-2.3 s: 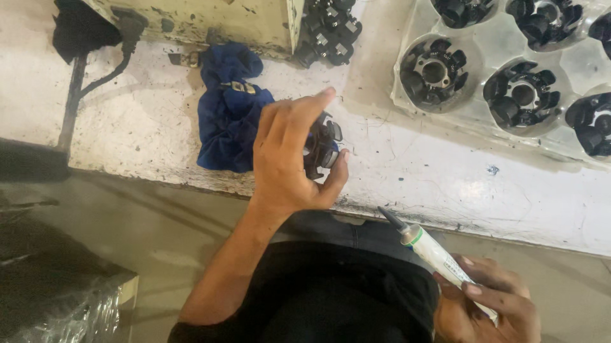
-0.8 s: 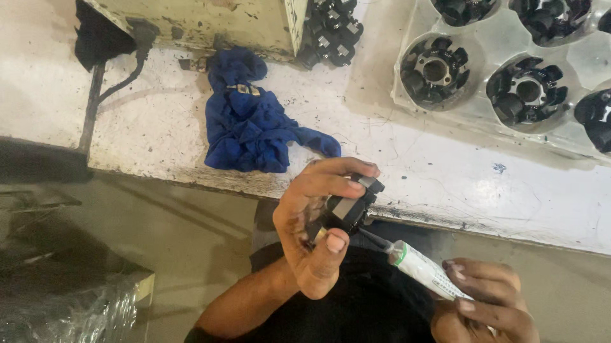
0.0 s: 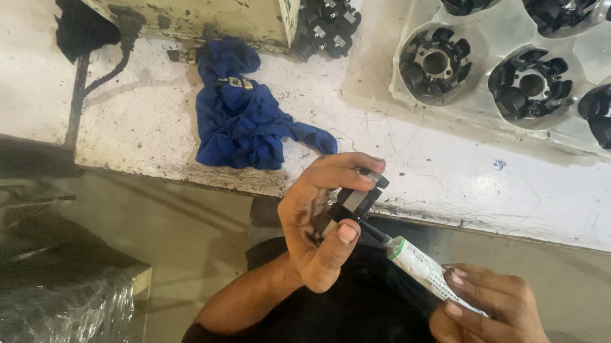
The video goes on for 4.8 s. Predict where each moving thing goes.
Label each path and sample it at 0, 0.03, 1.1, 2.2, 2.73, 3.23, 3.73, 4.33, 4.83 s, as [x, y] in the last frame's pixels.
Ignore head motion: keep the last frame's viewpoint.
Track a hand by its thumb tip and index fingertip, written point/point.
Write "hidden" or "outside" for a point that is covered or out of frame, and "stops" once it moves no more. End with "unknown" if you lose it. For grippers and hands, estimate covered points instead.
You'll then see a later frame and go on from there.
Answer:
white adhesive tube with nozzle: [421, 268] [421, 267] [424, 264] [501, 227] [448, 218] [378, 240] [431, 221] outside [437, 197]
black stator with metal hub: [351, 203] [351, 203] [345, 199] [402, 89] [546, 8] outside stops
black stator with metal hub: hidden hidden hidden hidden hidden hidden hidden outside [426, 133]
left hand: [354, 223]/[361, 185] [353, 223]/[361, 185] [296, 185]/[339, 157] [373, 44]/[419, 50] unknown
right hand: [435, 300]/[443, 303] [436, 298]/[445, 303] [443, 283]/[458, 295] [507, 234]/[535, 256] [444, 243]/[467, 248] [395, 255]/[403, 256] [429, 241]/[452, 247] outside [465, 217]/[476, 204]

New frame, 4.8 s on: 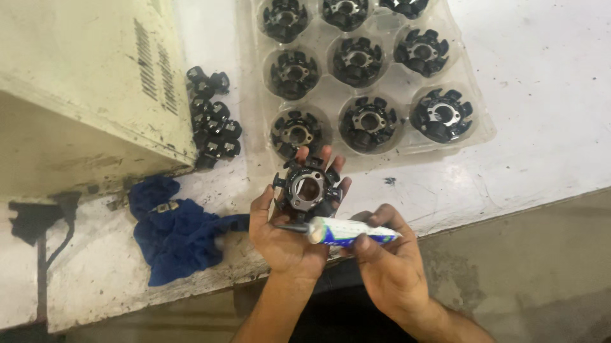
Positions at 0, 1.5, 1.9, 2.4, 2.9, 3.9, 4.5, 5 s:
white adhesive tube with nozzle: [344, 232] [410, 272] [410, 271] [409, 266] [413, 266] [418, 221] [361, 263] [363, 262]
black stator with metal hub: [308, 189] [298, 228] [293, 225] [302, 224] [303, 222] [262, 126] hidden hidden
left hand: [267, 190]/[304, 150] [284, 241]/[307, 210] [272, 233]/[299, 206] [262, 217]/[292, 188] [266, 214]/[295, 187] [225, 109]/[262, 94] unknown
right hand: [368, 239]/[377, 224] [431, 305]/[442, 299] [436, 307]/[441, 298] [418, 294]/[442, 293] [423, 292]/[444, 290] [421, 234]/[445, 238] [376, 269]/[389, 263] unknown

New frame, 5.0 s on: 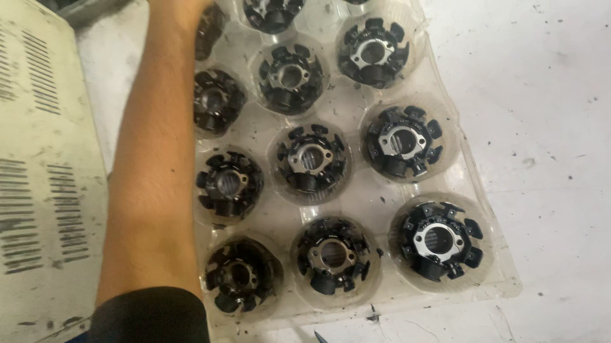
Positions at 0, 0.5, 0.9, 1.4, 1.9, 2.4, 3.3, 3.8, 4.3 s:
white adhesive tube with nozzle: [362, 340] [364, 335] [391, 330] outside outside outside outside stops
black stator with metal hub: hidden hidden [255, 324] outside outside outside outside outside outside

